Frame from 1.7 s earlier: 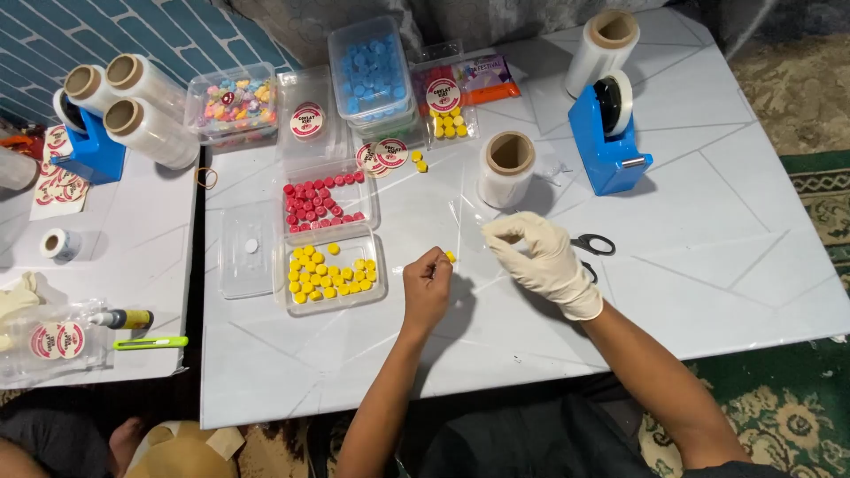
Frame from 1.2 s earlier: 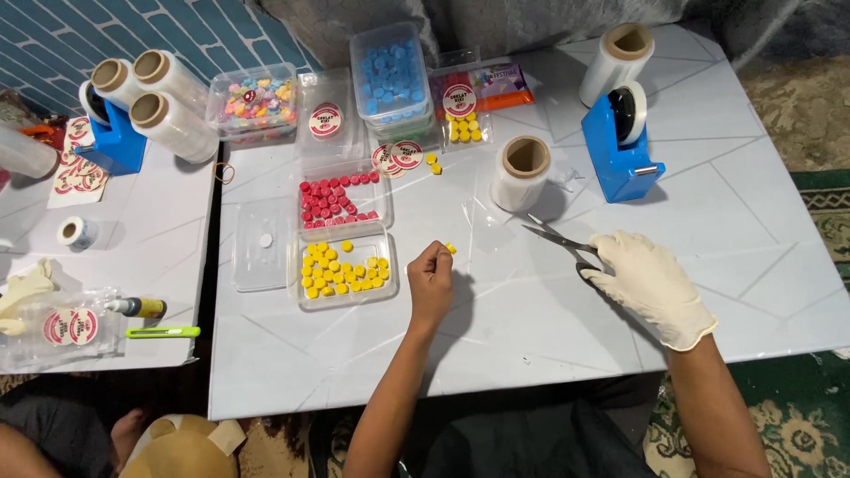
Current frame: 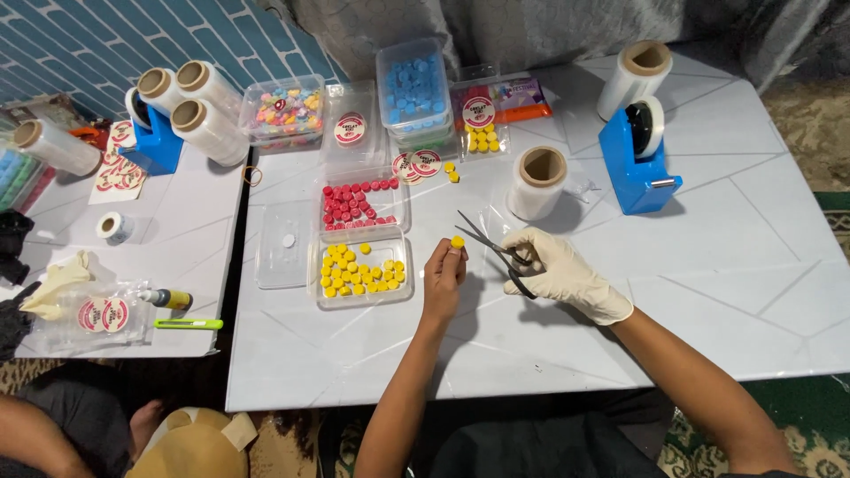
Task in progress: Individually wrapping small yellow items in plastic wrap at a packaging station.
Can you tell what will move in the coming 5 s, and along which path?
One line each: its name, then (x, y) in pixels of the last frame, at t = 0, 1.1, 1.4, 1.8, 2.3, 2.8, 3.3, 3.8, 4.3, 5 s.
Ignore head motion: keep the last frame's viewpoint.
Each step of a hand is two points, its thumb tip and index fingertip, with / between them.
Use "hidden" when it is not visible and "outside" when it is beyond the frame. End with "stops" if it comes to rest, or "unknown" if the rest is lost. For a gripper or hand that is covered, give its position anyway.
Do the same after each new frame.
black-handled scissors: (501, 251) (499, 265) (495, 267) (497, 262) (540, 225) (563, 234) (579, 235) (570, 240) stops
small round yellow candy: (458, 242) (476, 240) (472, 239) (466, 242) (464, 242) (477, 241) (477, 241) (477, 241) (477, 241) (471, 245)
left hand: (454, 249)/(466, 262) (469, 248)/(475, 264) (464, 248)/(473, 266) (458, 245)/(466, 262) (455, 252)/(465, 264) (445, 250)/(452, 267) (457, 253)/(470, 256) (500, 269)/(497, 266) (483, 259)/(480, 253) (470, 252)/(469, 248)
right hand: (501, 290)/(505, 241) (501, 292)/(496, 271) (498, 290)/(494, 272) (499, 283)/(497, 273) (549, 259)/(546, 225) (575, 258)/(566, 232) (590, 268)/(582, 240) (521, 264)/(518, 242) (552, 226)/(553, 217) (659, 168)/(674, 160)

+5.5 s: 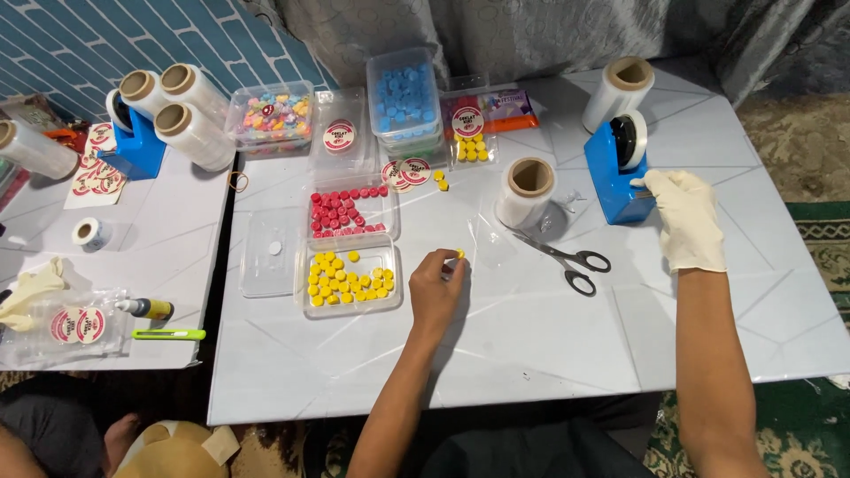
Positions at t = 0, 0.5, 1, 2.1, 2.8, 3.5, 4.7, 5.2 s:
small round yellow candy: (461, 255) (462, 254) (462, 254) (471, 258) (487, 263) (499, 270) (503, 274) (503, 277)
left hand: (461, 262)/(457, 259) (463, 262)/(458, 254) (464, 261)/(457, 254) (476, 268)/(469, 252) (484, 271)/(482, 254) (500, 278)/(496, 265) (504, 284)/(502, 272) (503, 282)/(501, 275)
right hand: (645, 179)/(640, 182) (650, 177)/(653, 178) (657, 199)/(656, 200) (635, 213)/(630, 216) (513, 263)/(503, 262) (511, 271)/(504, 278) (507, 278)/(506, 278) (507, 283)/(506, 281)

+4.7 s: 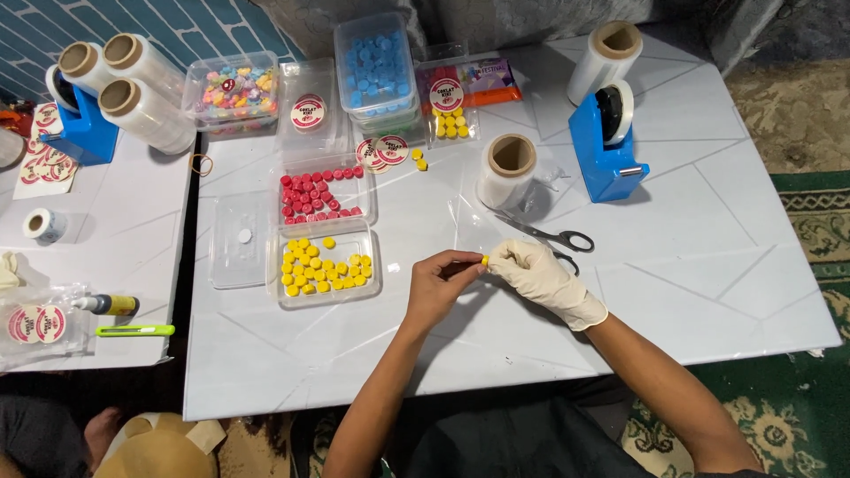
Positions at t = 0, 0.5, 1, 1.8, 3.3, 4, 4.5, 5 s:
small round yellow candy: (485, 260) (485, 263) (483, 265) (486, 270) (485, 278) (486, 276) (492, 277) (479, 261)
right hand: (489, 263)/(488, 263) (490, 268)/(489, 265) (486, 270)/(485, 269) (490, 270)/(489, 274) (485, 274)/(493, 288) (490, 258)/(495, 281) (498, 246)/(490, 257) (494, 257)/(495, 230)

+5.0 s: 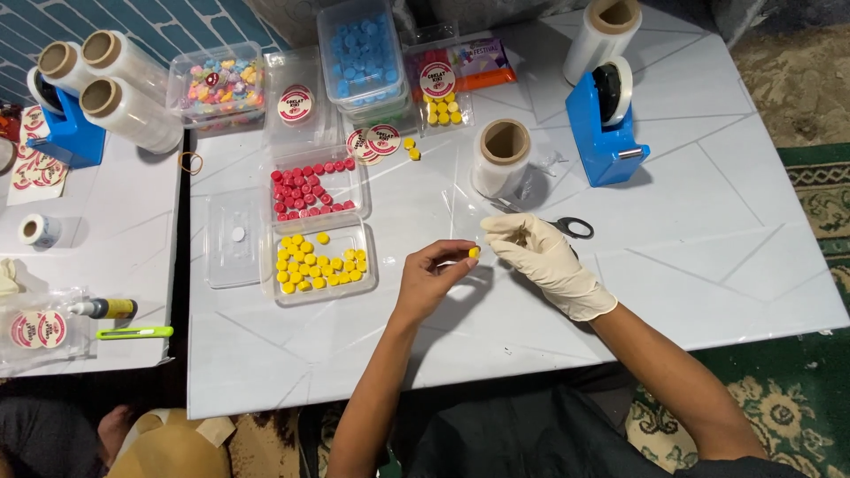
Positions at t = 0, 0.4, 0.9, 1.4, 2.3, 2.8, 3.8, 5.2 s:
right hand: (490, 249)/(490, 221) (495, 240)/(497, 222) (505, 235)/(498, 231) (492, 246)/(492, 242) (490, 247)/(492, 249) (489, 251)/(489, 247) (476, 259)/(473, 238) (477, 260)/(477, 242)

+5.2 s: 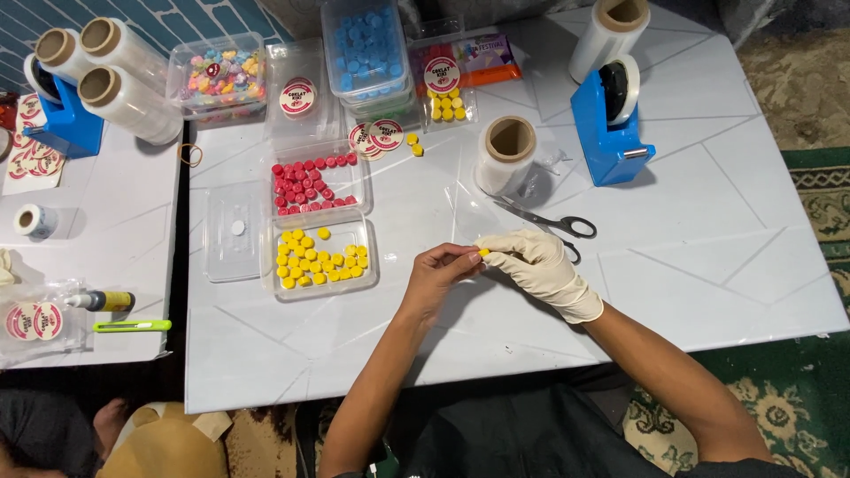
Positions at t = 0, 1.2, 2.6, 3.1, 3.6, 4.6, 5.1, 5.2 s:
small round yellow candy: (483, 251) (484, 248) (464, 241) (460, 241) (452, 236) (471, 247) (482, 257) (482, 257)
left hand: (481, 256)/(477, 250) (485, 261)/(473, 241) (469, 249)/(461, 232) (461, 245)/(455, 235) (445, 234)/(445, 228) (467, 245)/(464, 240) (478, 254)/(476, 253) (479, 256)/(477, 253)
right hand: (479, 257)/(480, 240) (475, 250)/(472, 231) (492, 243)/(488, 225) (489, 250)/(481, 232) (490, 247)/(480, 229) (480, 258)/(479, 231) (473, 267)/(475, 242) (474, 268)/(475, 244)

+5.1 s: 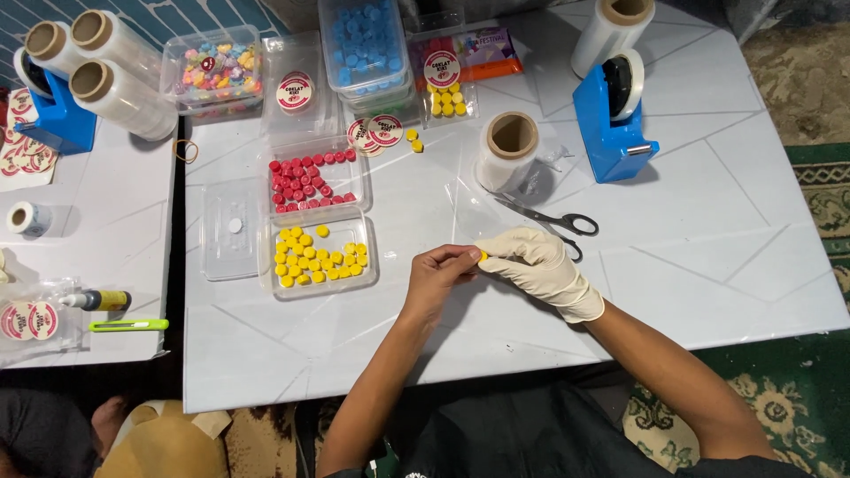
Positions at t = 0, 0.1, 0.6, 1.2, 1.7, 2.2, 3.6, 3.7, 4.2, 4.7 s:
small round yellow candy: (482, 255) (483, 255) (477, 251) (438, 228) (423, 151) stops
left hand: (479, 253)/(476, 251) (480, 254)/(477, 251) (475, 247)/(474, 243) (429, 220)/(424, 216) (439, 235)/(435, 223) (449, 220)/(455, 214) (435, 223)/(443, 219) (435, 220)/(442, 217) (441, 233)/(444, 229) (464, 239)/(475, 226)
right hand: (474, 266)/(476, 240) (475, 266)/(477, 242) (491, 247)/(489, 238) (496, 239)/(493, 234) (496, 243)/(491, 238) (496, 246)/(490, 240) (480, 241)/(473, 235) (479, 239)/(474, 235) (495, 223)/(489, 219) (491, 205)/(481, 206)

